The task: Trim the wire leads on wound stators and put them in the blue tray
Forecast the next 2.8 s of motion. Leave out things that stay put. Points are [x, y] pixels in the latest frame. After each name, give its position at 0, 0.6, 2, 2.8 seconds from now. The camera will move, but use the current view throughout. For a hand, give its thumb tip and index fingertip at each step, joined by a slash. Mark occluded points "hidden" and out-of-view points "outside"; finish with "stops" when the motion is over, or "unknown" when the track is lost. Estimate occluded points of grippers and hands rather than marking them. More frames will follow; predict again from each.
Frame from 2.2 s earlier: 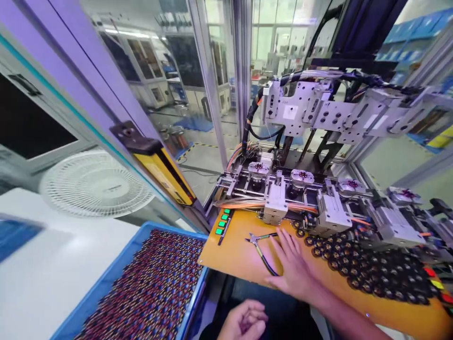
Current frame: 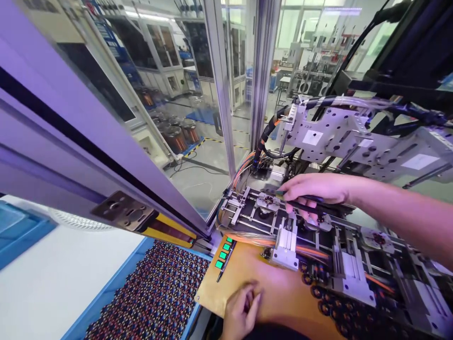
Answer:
wire cutters with black and yellow handles: [299, 199] [295, 205] [371, 232] [361, 233]
left hand: [258, 296]/[259, 288] [254, 297]/[259, 296] [259, 302]/[261, 299] [261, 305]/[262, 297]
right hand: [284, 203]/[285, 206] [273, 208]/[283, 211] [350, 232]/[359, 236] [340, 233]/[349, 236]

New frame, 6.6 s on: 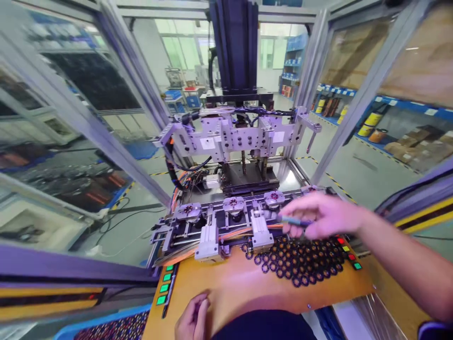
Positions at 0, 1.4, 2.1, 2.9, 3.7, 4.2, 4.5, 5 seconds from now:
wire cutters with black and yellow handles: [292, 221] [248, 283] stops
copper-wound stator: [189, 210] [186, 208] [195, 206] [187, 267] [185, 310] [201, 284] stops
copper-wound stator: [234, 203] [232, 199] [232, 199] [234, 257] [235, 286] [216, 279] stops
copper-wound stator: hidden hidden hidden [308, 199] [308, 199] [308, 199] [301, 195] [313, 189]
right hand: [302, 239]/[280, 224] [235, 209]/[230, 203] [232, 212]/[233, 208] [228, 273]/[228, 279] [230, 298]/[230, 306] [225, 285]/[222, 286] [298, 207]/[294, 202] [313, 194]/[309, 191]

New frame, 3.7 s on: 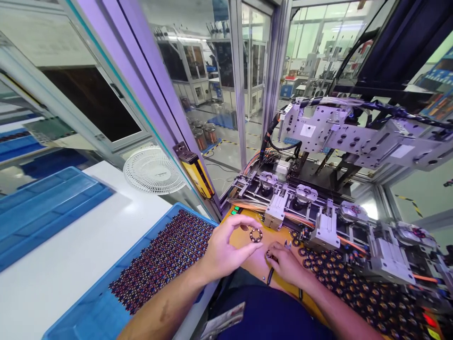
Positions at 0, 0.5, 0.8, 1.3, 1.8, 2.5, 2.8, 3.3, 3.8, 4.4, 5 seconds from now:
copper-wound stator: [270, 255] [262, 238] [260, 238] stops
copper-wound stator: [355, 211] [355, 211] [355, 211] [359, 209] [363, 208] [245, 248] [248, 243] hidden hidden [246, 240] [246, 240]
copper-wound stator: [417, 233] [417, 233] [404, 223] [416, 230] [415, 230] [260, 255] [253, 245] stops
black unwound stator core: hidden hidden hidden hidden hidden hidden hidden [321, 278] [298, 264] [282, 269] [276, 171]
left hand: [256, 241]/[252, 222] [254, 236]/[252, 227] [293, 218]/[295, 205] [355, 217]/[356, 211] [364, 217]/[363, 210] [247, 250]/[248, 252] [255, 253]/[256, 237] [262, 248]/[263, 240] [271, 270]/[271, 247] [283, 278]/[289, 263] [258, 246]/[249, 222]
right hand: [269, 257]/[268, 263] [272, 246]/[269, 244] [390, 233]/[383, 227] [412, 237]/[406, 230] [412, 238]/[412, 234] [261, 258]/[258, 262] [284, 265]/[279, 263] [319, 277]/[315, 272] [302, 271]/[297, 270] [285, 274]/[280, 275] [277, 175]/[276, 178]

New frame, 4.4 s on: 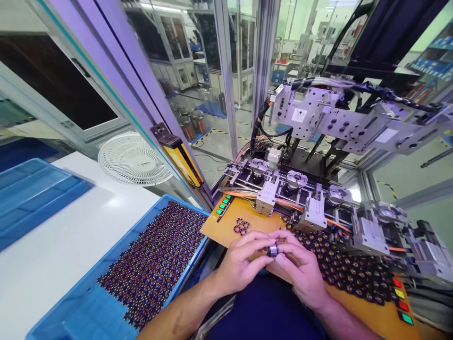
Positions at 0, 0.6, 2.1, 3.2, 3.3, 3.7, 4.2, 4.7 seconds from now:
black unwound stator core: [273, 250] [268, 158] hidden [261, 165] stops
black unwound stator core: hidden hidden hidden [314, 257] [314, 257] [311, 251] [287, 245] [286, 223]
left hand: [273, 259]/[279, 244] [250, 232]/[240, 209] [261, 234]/[253, 220] [266, 175]/[265, 161] [268, 176]/[267, 161] [281, 250]/[286, 244] [285, 254]/[292, 242] [272, 235]/[273, 218]
right hand: [275, 255]/[270, 255] [268, 161]/[267, 164] [266, 170]/[256, 171] [320, 268]/[314, 259] [315, 263]/[309, 258] [311, 261]/[302, 258] [291, 250]/[285, 249] [293, 222]/[287, 227]

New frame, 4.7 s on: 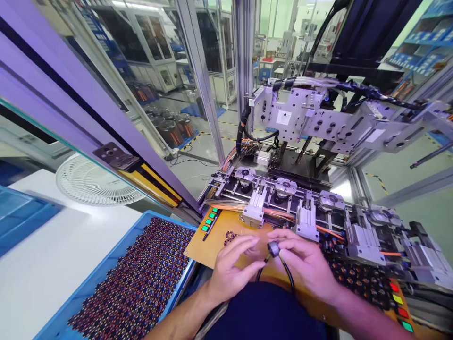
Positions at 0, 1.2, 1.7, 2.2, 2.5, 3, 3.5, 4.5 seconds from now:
wire cutters with black and yellow handles: [274, 262] [274, 262] [274, 262] [274, 262] [278, 256] [271, 251] stops
black unwound stator core: [273, 248] [284, 181] stops
black unwound stator core: hidden hidden hidden hidden hidden [321, 289] [290, 285] [341, 195]
left hand: [260, 260]/[259, 242] [228, 240]/[224, 230] [228, 240]/[225, 231] [232, 248]/[230, 237] [268, 265]/[272, 257] [260, 262]/[262, 260] [289, 298]/[289, 273] [225, 238]/[222, 228]
right hand: [281, 246]/[275, 251] [289, 184]/[284, 187] [295, 187]/[283, 187] [305, 194]/[290, 187] [335, 238]/[324, 223] [323, 293]/[318, 290] [296, 297]/[292, 297] [348, 200]/[341, 202]

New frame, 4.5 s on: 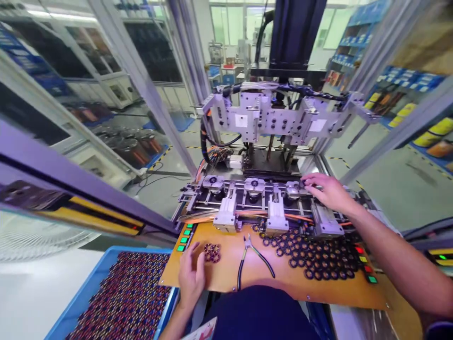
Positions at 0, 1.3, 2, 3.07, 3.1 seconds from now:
left hand: [203, 252]/[200, 242] [204, 249]/[200, 241] [204, 249]/[201, 241] [253, 284]/[249, 285] [254, 283]/[251, 283]
right hand: [307, 187]/[303, 190] [300, 186]/[296, 190] [311, 194]/[296, 190] [283, 253]/[281, 260] [283, 253]/[281, 260]

